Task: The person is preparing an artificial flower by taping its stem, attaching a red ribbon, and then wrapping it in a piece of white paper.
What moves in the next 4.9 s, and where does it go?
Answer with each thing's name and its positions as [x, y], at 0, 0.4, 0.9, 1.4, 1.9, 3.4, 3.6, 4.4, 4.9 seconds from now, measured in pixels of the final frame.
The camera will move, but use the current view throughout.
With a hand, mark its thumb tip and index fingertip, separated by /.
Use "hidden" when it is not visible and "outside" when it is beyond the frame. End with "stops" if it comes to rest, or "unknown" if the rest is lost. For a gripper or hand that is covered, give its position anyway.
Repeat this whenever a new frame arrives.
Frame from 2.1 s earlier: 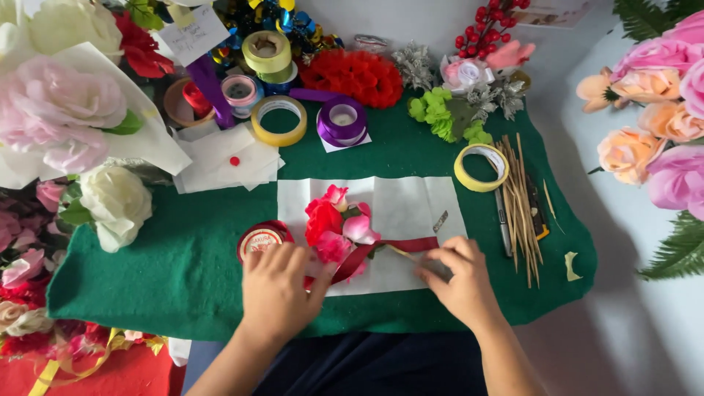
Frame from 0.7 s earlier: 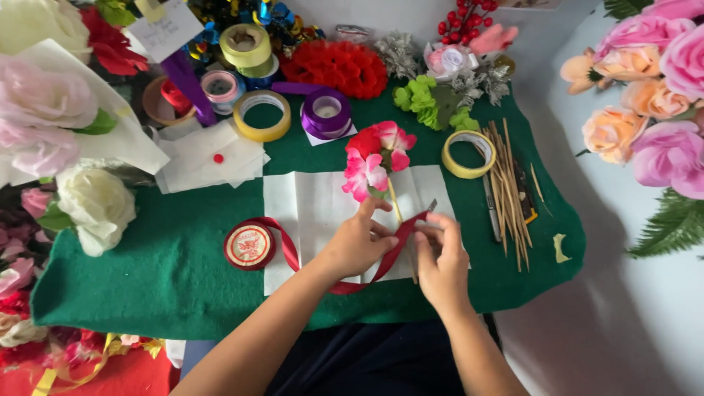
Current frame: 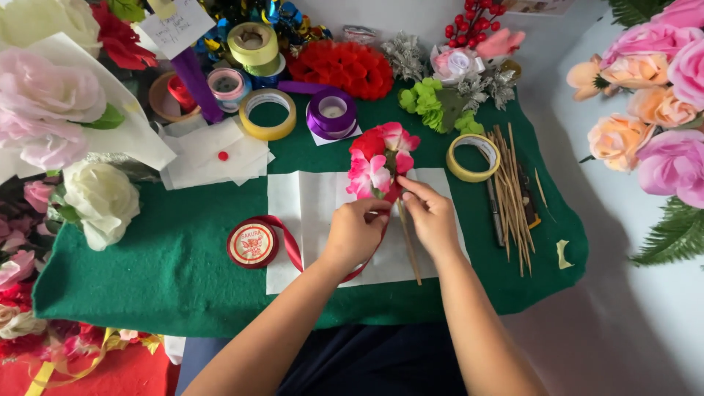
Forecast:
pink and red artificial flower: [382, 165] [381, 164] [383, 167] [475, 118] [449, 138] [371, 135] [380, 135] [369, 146] [381, 151]
red ribbon spool: [253, 244] [254, 241] [250, 244] [265, 244] [207, 230] [202, 240] stops
white wrapping paper sheet: [347, 220] [347, 220] [347, 220] [347, 220] [347, 220] [422, 225] [428, 222] [404, 243] [419, 238]
left hand: [380, 217]/[390, 206] [377, 221]/[383, 207] [375, 288]/[379, 290] [298, 266]/[270, 215] [236, 259]/[234, 209] [358, 217]/[382, 219] [375, 225]/[389, 212] [378, 238]/[373, 214] [374, 233]/[387, 215]
right hand: [404, 195]/[397, 177] [404, 198]/[395, 180] [410, 228]/[421, 223] [460, 212]/[460, 217] [436, 222]/[447, 221] [384, 249]/[381, 245] [395, 251]/[389, 248] [399, 257]/[390, 255] [394, 253]/[387, 256]

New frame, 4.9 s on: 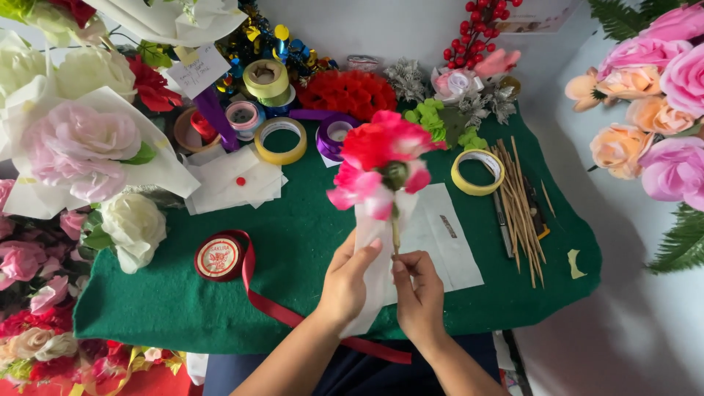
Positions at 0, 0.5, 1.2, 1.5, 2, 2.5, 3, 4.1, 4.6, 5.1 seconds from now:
pink and red artificial flower: [383, 167] [374, 161] [320, 148] [327, 137] [365, 157] [337, 150] [341, 153] [367, 172] [410, 139] [331, 166]
white wrapping paper sheet: [401, 240] [412, 233] [411, 230] [409, 219] [401, 226] [392, 214] [393, 208] [390, 248] [382, 243] [384, 225]
left hand: [379, 244]/[391, 227] [390, 235]/[398, 226] [377, 200]/[354, 166] [378, 212]/[362, 186] [380, 221]/[378, 207] [376, 220]/[355, 182] [364, 221]/[350, 190] [375, 228]/[371, 216] [355, 226]/[367, 218] [368, 247]/[384, 240]
right hand: [400, 263]/[394, 267] [401, 263]/[394, 266] [450, 262]/[449, 264] [448, 243]/[436, 233] [462, 256]/[462, 244] [393, 254]/[393, 244] [384, 255]/[382, 247] [404, 265]/[401, 262] [418, 254]/[415, 240] [391, 264]/[384, 250]

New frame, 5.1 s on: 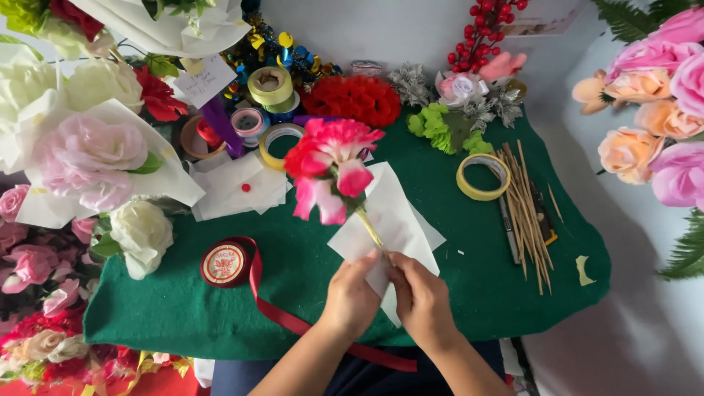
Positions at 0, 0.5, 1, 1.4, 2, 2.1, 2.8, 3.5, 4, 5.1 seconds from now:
pink and red artificial flower: [333, 172] [308, 197] [299, 189] [311, 181] [329, 183] [341, 189] [380, 216] [319, 174] [321, 170] [327, 179]
white wrapping paper sheet: [387, 231] [395, 232] [397, 226] [404, 226] [417, 237] [412, 235] [432, 253] [412, 228] [403, 231] [401, 196]
left hand: [371, 253]/[387, 246] [368, 233]/[382, 220] [357, 223]/[369, 210] [363, 248]/[380, 218] [370, 242]/[385, 227] [380, 251]/[394, 239] [406, 269]/[423, 265] [359, 213]/[371, 194] [356, 214]/[370, 195] [381, 189]/[381, 189]
right hand: [395, 272]/[387, 257] [394, 282]/[384, 267] [391, 286]/[382, 262] [406, 277]/[392, 265] [413, 274]/[404, 264] [418, 258]/[410, 243] [398, 249]/[400, 234] [426, 296]/[428, 296] [424, 281]/[420, 297] [432, 215]/[418, 207]

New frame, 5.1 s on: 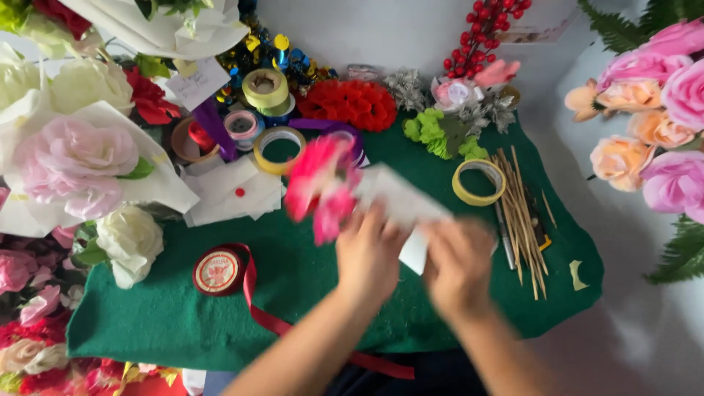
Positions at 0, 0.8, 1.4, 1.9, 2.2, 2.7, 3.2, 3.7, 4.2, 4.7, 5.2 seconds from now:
pink and red artificial flower: [324, 189] [348, 239] [363, 259] [330, 294] [331, 289] [328, 292] [331, 290] [331, 300] [328, 301] stops
white wrapping paper sheet: [401, 207] [447, 211] [444, 241] [421, 250] [423, 262] [420, 242] [416, 230] [421, 233] [416, 237] [410, 242] [409, 247]
left hand: [380, 199]/[380, 199] [399, 276]/[399, 270] [380, 301]/[369, 284] [408, 304]/[407, 309] [398, 314]/[398, 326] [399, 313]/[398, 325] [398, 304]/[398, 317] [406, 312]/[407, 315] [403, 310]/[401, 329] [389, 322]/[391, 331] [390, 325]/[390, 333]
right hand: [435, 228]/[421, 220] [440, 255]/[427, 250] [452, 285]/[439, 278] [431, 307]/[419, 301] [462, 222]/[469, 211] [409, 181]/[397, 168] [445, 291]/[452, 271] [499, 293]/[494, 292] [447, 325]/[447, 323] [444, 328]/[459, 334] [471, 303]/[476, 299]

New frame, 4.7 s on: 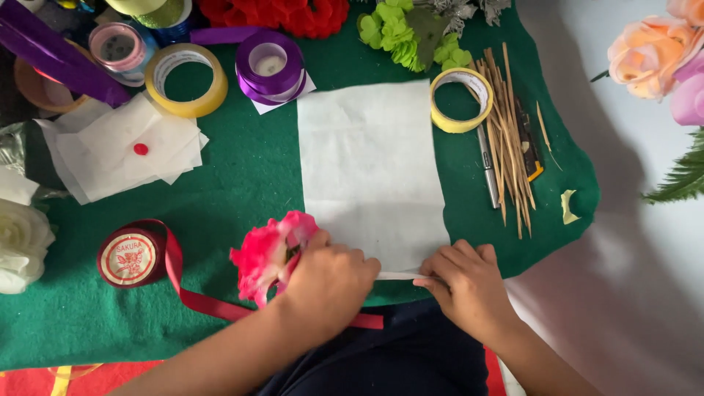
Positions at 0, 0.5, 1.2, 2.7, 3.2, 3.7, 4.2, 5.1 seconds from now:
pink and red artificial flower: [275, 259] [275, 263] [267, 263] [260, 264] [260, 243] [260, 252] [261, 253] [256, 250]
white wrapping paper sheet: [372, 181] [371, 187] [368, 189] [367, 193] [368, 190] [368, 192] stops
left hand: [352, 276]/[355, 285] [353, 279]/[354, 287] [341, 279]/[347, 285] [327, 279]/[338, 281] [336, 265]/[345, 268] [348, 270]/[345, 285] [340, 275]/[338, 291] [328, 266]/[324, 284]
right hand: [413, 278]/[430, 280] [443, 248]/[450, 243] [432, 197]/[444, 175] [441, 288]/[442, 289] [385, 282]/[386, 283] [370, 300]/[385, 278] [366, 296]/[374, 285] [392, 287]/[371, 281]

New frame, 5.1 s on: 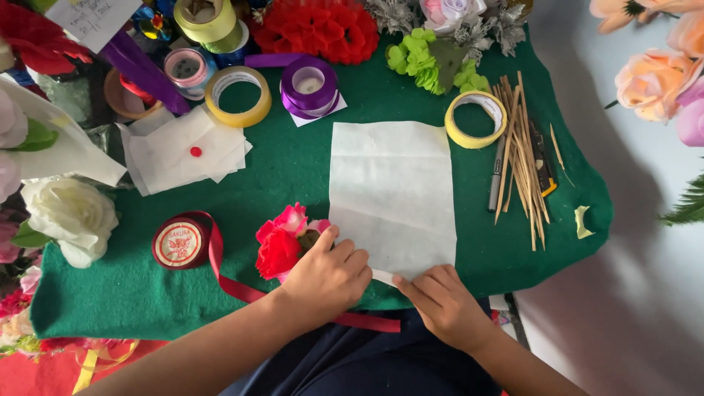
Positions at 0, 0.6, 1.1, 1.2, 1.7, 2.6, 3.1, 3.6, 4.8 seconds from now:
pink and red artificial flower: [290, 243] [288, 241] [319, 220] [336, 190] [366, 96] [451, 47] [426, 75] [403, 80] [195, 156]
white wrapping paper sheet: [393, 200] [390, 200] [394, 191] [395, 194] [393, 216] [391, 234] [383, 228] [375, 238] [372, 177]
left hand: [354, 261]/[349, 278] [345, 257]/[346, 276] [400, 322]/[402, 317] [390, 315]/[396, 303] [342, 218]/[348, 160] [368, 162]/[346, 179] [368, 167]/[361, 136] [396, 149]/[388, 146] [299, 163]/[290, 138]
right hand: [411, 288]/[393, 278] [419, 298]/[428, 283] [412, 273]/[403, 265] [417, 266]/[410, 261] [415, 244]/[409, 246] [468, 253]/[454, 237] [450, 243]/[439, 237] [439, 247]/[431, 245] [437, 238]/[426, 269]

